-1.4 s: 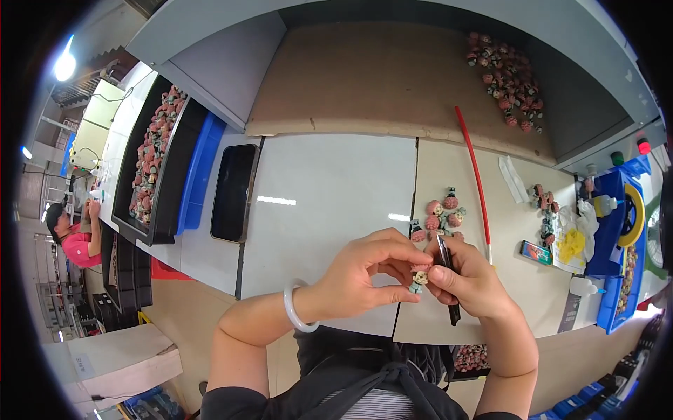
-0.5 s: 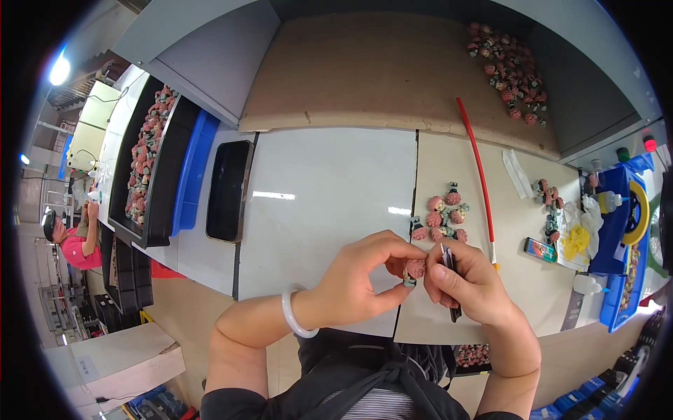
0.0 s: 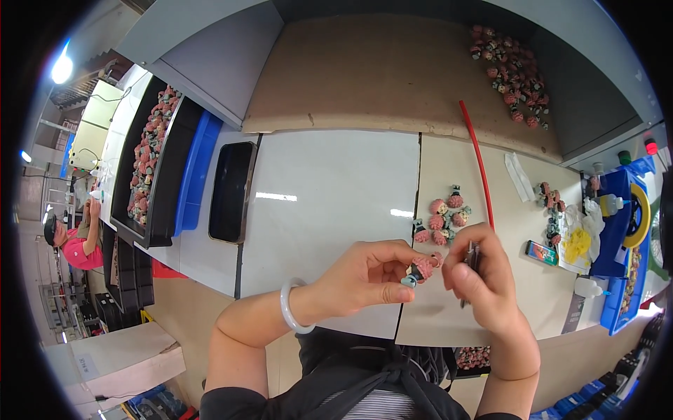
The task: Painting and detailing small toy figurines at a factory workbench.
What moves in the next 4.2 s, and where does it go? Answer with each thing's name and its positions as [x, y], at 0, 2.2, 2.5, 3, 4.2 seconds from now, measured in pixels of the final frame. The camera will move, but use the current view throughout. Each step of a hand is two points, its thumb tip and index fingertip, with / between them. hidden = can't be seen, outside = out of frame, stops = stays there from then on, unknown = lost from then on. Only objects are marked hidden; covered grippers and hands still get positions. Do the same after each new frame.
black craft knife: [469, 271] [437, 282] stops
left hand: [412, 298]/[430, 264] [408, 299]/[416, 263] stops
right hand: [453, 265]/[448, 264] [412, 291]/[444, 278] [410, 294]/[440, 281] stops

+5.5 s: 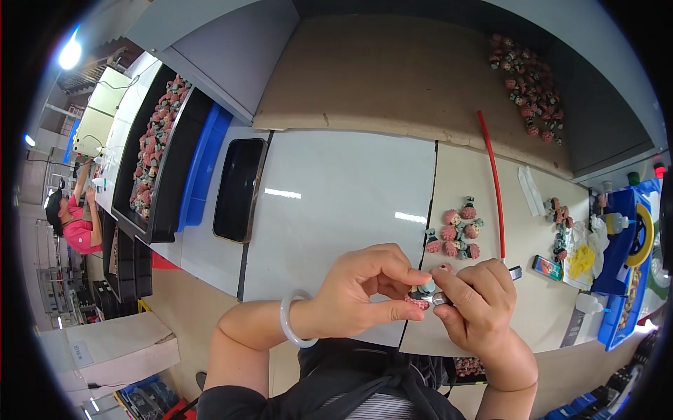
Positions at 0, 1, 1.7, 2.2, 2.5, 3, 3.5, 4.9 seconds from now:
pink-haired toy figurine: [422, 295] [421, 290] [416, 270] [412, 283] [425, 292] [420, 272] [421, 291] [419, 297]
black craft knife: [473, 288] [473, 283] [504, 244] [493, 320] [520, 288] [489, 278] [450, 289] [447, 294]
long red paintbrush: [496, 191] [496, 191] [492, 193] [534, 310] [563, 277] [489, 189] stops
left hand: [415, 324]/[425, 282] [414, 316]/[423, 278] [418, 290]/[419, 255] [424, 296]/[419, 271] [424, 303]/[424, 281] [423, 296]/[437, 260] [427, 317]/[440, 271] [427, 323]/[442, 277]
right hand: [429, 306]/[442, 272] [425, 299]/[436, 273] [500, 246]/[511, 237] [481, 282]/[494, 280] [505, 255]/[512, 255] [475, 266]/[483, 256] [425, 296]/[446, 286] [420, 307]/[444, 296]

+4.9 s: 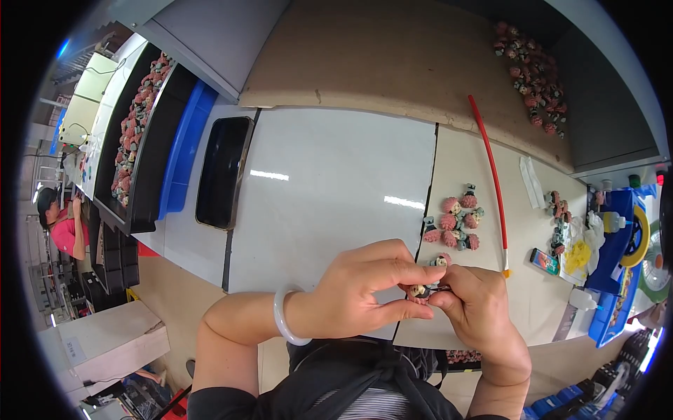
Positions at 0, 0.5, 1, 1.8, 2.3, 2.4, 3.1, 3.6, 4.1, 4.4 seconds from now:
black craft knife: [447, 288] [447, 288] [444, 291] [473, 282] [474, 277] [464, 292] [441, 287] stops
right hand: [418, 301]/[443, 289] [418, 300]/[445, 290] [418, 304]/[436, 294] [427, 297]/[432, 265] [430, 294]/[439, 267] [434, 295]/[445, 278] [430, 288]/[444, 289] stops

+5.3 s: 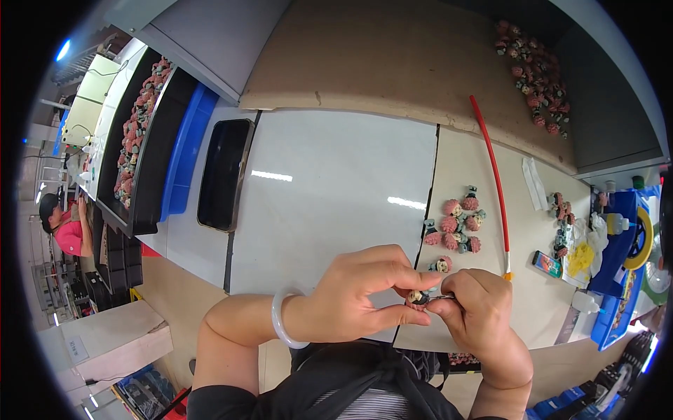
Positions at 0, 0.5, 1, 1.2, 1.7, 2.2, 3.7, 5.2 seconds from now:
pink-haired toy figurine: [419, 298] [417, 300] [416, 302] [416, 304] [417, 311] [416, 305] [417, 280] [418, 284]
black craft knife: [447, 297] [441, 297] [444, 299] [443, 300] [444, 304] [444, 300] [504, 325] [447, 287]
long red paintbrush: [497, 182] [497, 182] [497, 182] [497, 182] [497, 182] [497, 182] [531, 317] [498, 184]
right hand: [418, 306]/[452, 299] [414, 306]/[447, 299] [417, 309]/[450, 300] [417, 308]/[450, 300] [413, 318]/[443, 309] [417, 310]/[452, 301] [527, 273]/[536, 277] [431, 285]/[451, 287]

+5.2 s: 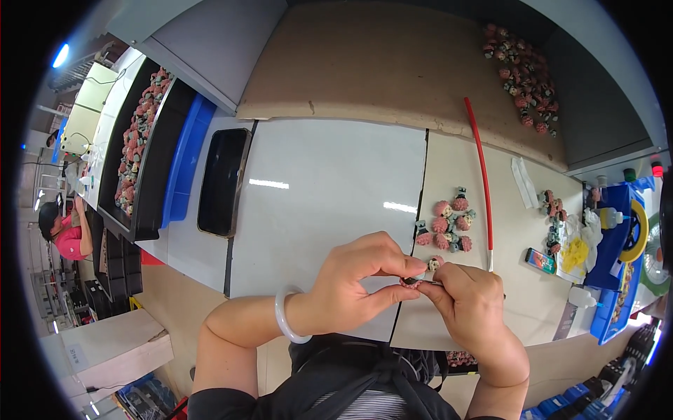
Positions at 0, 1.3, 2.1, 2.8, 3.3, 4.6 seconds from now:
pink-haired toy figurine: [410, 281] [422, 281] [412, 247] [425, 275] [423, 294] hidden
black craft knife: [440, 285] [451, 285] [629, 277] [637, 323] [475, 298] hidden
left hand: [411, 295]/[419, 271] [415, 306]/[431, 265] [408, 266]/[414, 236] [421, 293]/[433, 258] [426, 310]/[434, 285] [403, 250]/[409, 225]
right hand: [423, 283]/[444, 285] [424, 295]/[437, 281] [622, 274]/[624, 274] [628, 307]/[640, 295] [429, 296]/[451, 251] [650, 308]/[650, 307]

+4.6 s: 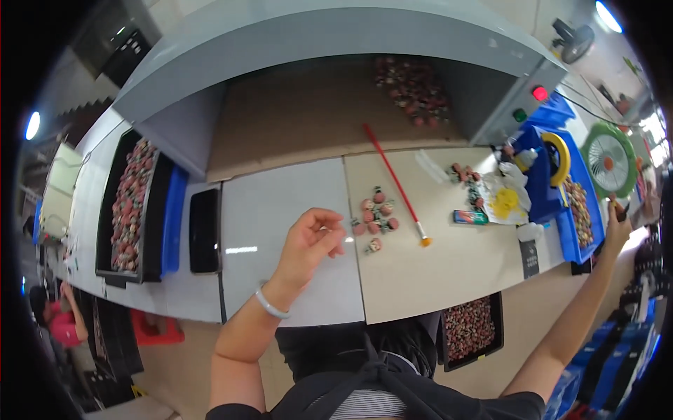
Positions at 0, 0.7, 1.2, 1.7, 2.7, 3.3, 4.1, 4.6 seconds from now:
pink-haired toy figurine: [357, 227] [341, 228] [359, 247] [352, 244] [353, 248] [348, 242] [343, 234] [347, 242]
black craft knife: [621, 213] [400, 223] [389, 240] [399, 235] [418, 238] [447, 223] [441, 234] [421, 256]
long red paintbrush: [399, 185] [399, 185] [399, 185] [399, 185] [458, 220] [462, 214] [455, 224] [447, 252]
left hand: [339, 236]/[339, 219] [336, 225]/[344, 213] [346, 244]/[349, 240] [342, 239]/[347, 234] [358, 261]/[349, 236] [357, 259]/[350, 234] [348, 241]/[336, 224] [354, 254]/[354, 232]
right hand: [614, 204]/[615, 204] [398, 198]/[389, 204] [360, 270]/[358, 235] [376, 245]/[379, 214] [408, 227]/[417, 225] [426, 211]/[426, 212] [422, 220]/[418, 222] [399, 239]/[398, 241]

